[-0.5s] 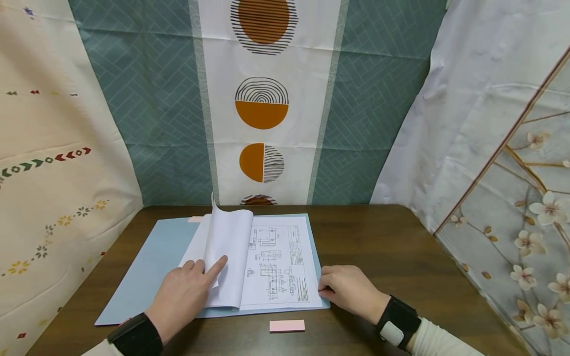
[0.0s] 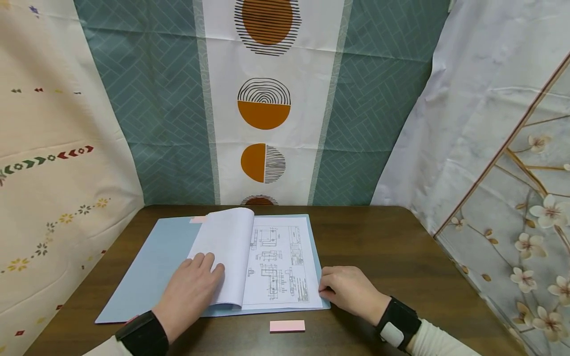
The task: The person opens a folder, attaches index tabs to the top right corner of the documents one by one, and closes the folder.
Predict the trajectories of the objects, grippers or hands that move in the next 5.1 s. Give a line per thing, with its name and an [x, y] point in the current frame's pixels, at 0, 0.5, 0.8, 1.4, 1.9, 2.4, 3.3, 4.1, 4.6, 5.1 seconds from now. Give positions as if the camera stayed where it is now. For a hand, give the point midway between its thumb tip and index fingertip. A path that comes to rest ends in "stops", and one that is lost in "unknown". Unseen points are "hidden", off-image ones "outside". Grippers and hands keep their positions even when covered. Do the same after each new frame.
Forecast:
pink index tab pad: [287, 325] [287, 325] [287, 325] [287, 325] [287, 325] [289, 325] [290, 325] [292, 320] [290, 317] [290, 294]
left hand: [211, 280] [242, 277] [253, 279] [273, 298] [282, 321] [280, 329] [280, 331] [283, 325] [282, 320] [279, 300]

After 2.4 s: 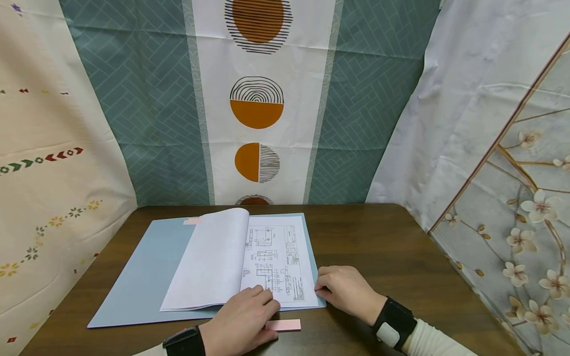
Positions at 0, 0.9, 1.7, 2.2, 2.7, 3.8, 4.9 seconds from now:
pink index tab pad: [284, 324] [285, 324] [288, 320] [285, 316] [285, 294] [281, 272] [282, 276]
left hand: [275, 329] [275, 331] [278, 325] [277, 320] [274, 300] [275, 279] [275, 283]
right hand: [313, 295] [314, 295] [314, 295] [313, 295] [312, 293] [287, 278] [286, 278]

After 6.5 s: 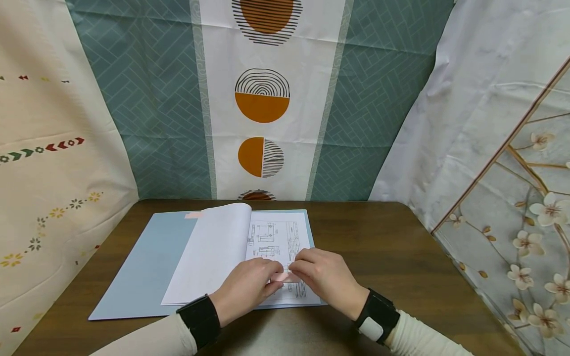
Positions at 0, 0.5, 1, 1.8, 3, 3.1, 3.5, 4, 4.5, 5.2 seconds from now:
pink index tab pad: [287, 278] [288, 282] [287, 284] [279, 291] [284, 322] stops
single pink index tab: [282, 274] [286, 274] [287, 269] [294, 260] [299, 260] [300, 259] [304, 254] [305, 251] [304, 233] [302, 214]
left hand: [279, 284] [282, 288] [282, 288] [272, 296] [275, 317] [275, 308] [273, 284] [264, 279] stops
right hand: [289, 275] [290, 271] [291, 266] [302, 262] [306, 264] [307, 263] [310, 259] [310, 253] [309, 234] [308, 215]

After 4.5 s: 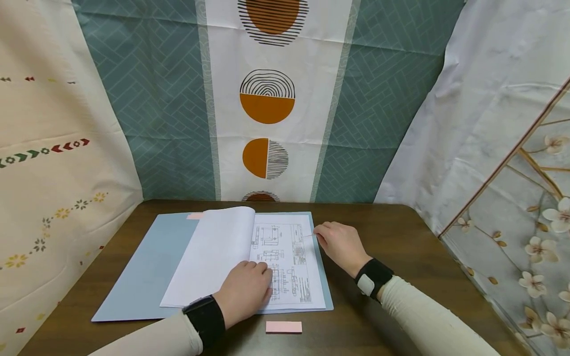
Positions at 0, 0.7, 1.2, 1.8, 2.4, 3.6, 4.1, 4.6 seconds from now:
single pink index tab: [309, 235] [306, 216] [306, 216] [307, 218] stops
left hand: [266, 285] [268, 285] [268, 285] [268, 285] [269, 285] [299, 239] [306, 235] [301, 229]
right hand: [314, 237] [312, 218] [312, 215] [314, 218] [313, 221] stops

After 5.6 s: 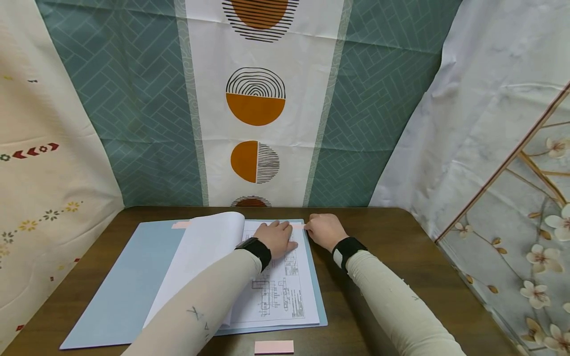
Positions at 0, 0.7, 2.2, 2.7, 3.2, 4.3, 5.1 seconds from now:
white drawing sheet: [278, 273] [278, 273] [278, 273] [278, 273] [275, 272] [273, 263] [238, 255]
single pink index tab: [299, 226] [299, 227] [302, 227] [302, 227] [302, 227] [296, 220] [224, 205]
left hand: [292, 237] [285, 251] [282, 318] [282, 319] [281, 317] [263, 287] [221, 278]
right hand: [304, 230] [304, 230] [311, 290] [315, 303] [317, 307] stops

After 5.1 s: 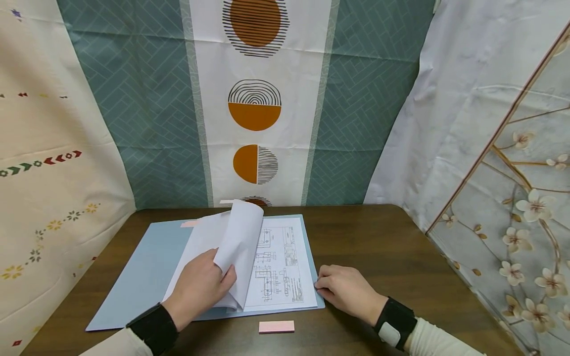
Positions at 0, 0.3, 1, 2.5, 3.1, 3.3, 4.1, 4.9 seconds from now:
white drawing sheet: [241, 244] [237, 246] [230, 249] [208, 260] stops
single pink index tab: [228, 202] [231, 193] [252, 178] [190, 221] stops
left hand: [227, 265] [224, 254] [208, 253] [185, 296] [190, 291] [195, 284] [246, 285] [273, 326]

